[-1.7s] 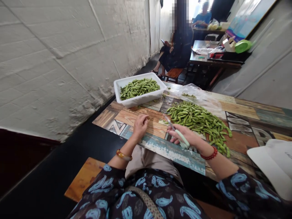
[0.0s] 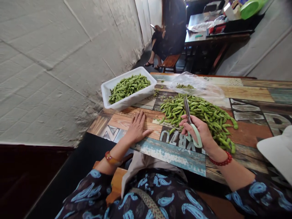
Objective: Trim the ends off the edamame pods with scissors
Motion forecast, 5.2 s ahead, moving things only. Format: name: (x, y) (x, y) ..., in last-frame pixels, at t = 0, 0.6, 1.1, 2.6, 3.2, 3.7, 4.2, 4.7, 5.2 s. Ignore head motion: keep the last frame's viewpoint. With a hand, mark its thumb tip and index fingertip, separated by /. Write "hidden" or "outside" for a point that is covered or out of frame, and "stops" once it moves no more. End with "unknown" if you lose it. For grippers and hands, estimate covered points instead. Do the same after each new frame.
scissors with mint green handles: (191, 125) (184, 130) (175, 122) (188, 121) (188, 122) (186, 123) (187, 125) (186, 123) (189, 121)
left hand: (152, 130)/(146, 115) (156, 114)/(154, 106) (147, 128)/(146, 119) (166, 110)/(165, 109) (167, 114)/(168, 114) (147, 99)/(145, 89) (133, 90)/(132, 84) (139, 90)/(139, 85) (165, 117)/(168, 116)
right hand: (182, 123)/(181, 118) (181, 130)/(175, 128) (168, 118)/(167, 119) (182, 120)/(180, 113) (182, 119)/(182, 114) (179, 122)/(179, 115) (179, 124)/(179, 116) (179, 124)/(179, 115) (181, 121)/(181, 113)

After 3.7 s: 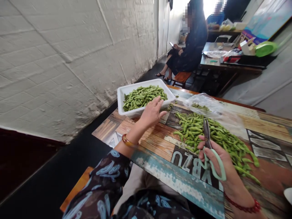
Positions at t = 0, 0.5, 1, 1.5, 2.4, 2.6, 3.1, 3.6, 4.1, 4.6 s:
scissors with mint green handles: (209, 150) (209, 152) (210, 150) (214, 149) (193, 154) (192, 156) (191, 156) (192, 156) (192, 152) (190, 154)
small handful of edamame pods: hidden hidden hidden hidden (173, 147) (173, 149) (174, 149) (176, 148) (177, 142) (177, 146)
left hand: (166, 112)/(164, 102) (150, 100)/(150, 93) (156, 101)/(156, 95) (180, 135)/(183, 134) (182, 149)/(181, 147) (184, 152)/(183, 152) (184, 152)/(182, 153) (184, 153)/(179, 155) (179, 146)/(176, 141) (183, 149)/(178, 147)
right hand: (202, 147)/(200, 138) (201, 149)/(199, 138) (202, 149)/(199, 138) (207, 148)/(203, 137) (190, 164)/(186, 147) (188, 166)/(185, 147) (187, 166)/(185, 149) (190, 163)/(187, 149) (188, 161)/(187, 144) (187, 162)/(185, 146)

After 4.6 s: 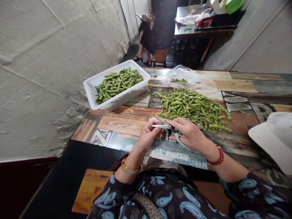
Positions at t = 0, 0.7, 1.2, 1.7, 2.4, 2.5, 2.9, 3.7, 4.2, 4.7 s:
scissors with mint green handles: (172, 128) (171, 129) (171, 129) (181, 120) (184, 116) (184, 118) (183, 119) (174, 127) (173, 127) (179, 120)
small handful of edamame pods: (157, 125) (156, 127) (155, 129) (156, 122) (161, 115) (162, 115) (159, 118) (160, 122) (156, 125) (154, 123)
left hand: (163, 126)/(160, 126) (163, 128)/(162, 127) (163, 128)/(162, 129) (158, 123)/(158, 122) (164, 117)/(166, 115) (164, 117)/(167, 115) (165, 119)/(164, 121) (166, 125)/(165, 127) (164, 125)/(162, 126) (161, 122)/(157, 121)
right hand: (170, 136)/(166, 123) (170, 138)/(166, 124) (170, 137)/(167, 125) (176, 126)/(176, 114) (178, 123)/(178, 110) (177, 124)/(177, 111) (177, 125)/(176, 112) (173, 134)/(169, 122) (173, 134)/(170, 123) (175, 127)/(175, 115)

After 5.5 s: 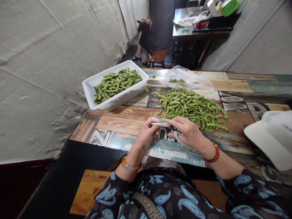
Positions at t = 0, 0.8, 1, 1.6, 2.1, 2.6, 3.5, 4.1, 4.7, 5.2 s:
scissors with mint green handles: (171, 127) (178, 118) (178, 118) (183, 111) (179, 113) (179, 114) (179, 114) (179, 114) (191, 108) (188, 110)
small handful of edamame pods: (154, 124) (155, 113) (158, 112) (167, 105) (164, 109) (163, 110) (162, 108) (162, 107) (168, 117) (163, 109)
left hand: (161, 123)/(159, 124) (160, 113)/(159, 114) (163, 114)/(161, 114) (174, 105)/(173, 105) (173, 110)/(173, 112) (174, 112)/(173, 113) (172, 109)/(168, 109) (173, 110)/(168, 110) (174, 118)/(174, 120) (172, 110)/(170, 113)
right hand: (169, 133)/(167, 122) (174, 124)/(174, 115) (174, 124)/(173, 115) (179, 117)/(180, 106) (176, 120)/(176, 108) (176, 121)/(176, 109) (175, 121)/(175, 108) (176, 121)/(175, 109) (184, 113)/(187, 102) (181, 114)/(183, 104)

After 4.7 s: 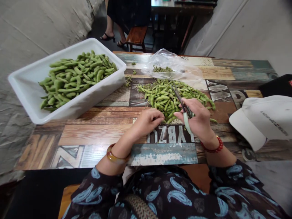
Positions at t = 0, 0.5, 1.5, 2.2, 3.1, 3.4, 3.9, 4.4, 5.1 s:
scissors with mint green handles: (183, 107) (180, 110) (170, 115) (170, 115) (178, 110) (172, 113) (171, 114) (170, 115) (178, 110)
small handful of edamame pods: (156, 119) (150, 111) (149, 112) (149, 112) (146, 109) (147, 107) (149, 110) (147, 109) (149, 108)
left hand: (165, 120)/(165, 122) (162, 112)/(160, 115) (163, 112)/(161, 116) (162, 113)/(161, 116) (157, 107)/(150, 107) (155, 106)/(152, 103) (159, 108)/(154, 110) (157, 107)/(153, 106) (158, 107)/(159, 105)
right hand: (175, 113)/(178, 100) (172, 115)/(174, 102) (168, 124)/(165, 109) (168, 124)/(165, 110) (171, 117)/(172, 104) (167, 123)/(167, 107) (167, 123)/(166, 108) (167, 124)/(164, 110) (171, 116)/(172, 104)

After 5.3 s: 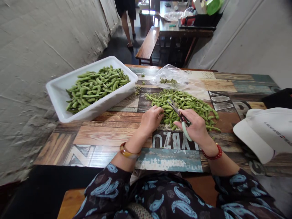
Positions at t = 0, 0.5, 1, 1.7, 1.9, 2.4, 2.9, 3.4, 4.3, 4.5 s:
scissors with mint green handles: (181, 117) (178, 117) (176, 119) (176, 121) (180, 117) (175, 120) (175, 121) (182, 117) (180, 119) (178, 118)
small handful of edamame pods: (158, 114) (154, 110) (156, 115) (155, 115) (155, 113) (154, 115) (154, 115) (145, 111) (154, 113) (155, 112)
left hand: (163, 116)/(165, 115) (162, 111)/(161, 108) (167, 116)/(166, 114) (167, 118)/(162, 120) (163, 113)/(159, 113) (166, 116)/(166, 114) (166, 117)/(166, 115) (149, 102)/(149, 106) (162, 114)/(159, 116) (164, 115)/(161, 117)
right hand: (175, 122)/(176, 111) (173, 125)/(174, 111) (172, 127)/(172, 114) (172, 128)/(171, 115) (175, 124)/(176, 110) (171, 129)/(170, 114) (172, 129)/(169, 116) (175, 124)/(176, 111) (174, 125)/(175, 112) (173, 126)/(173, 113)

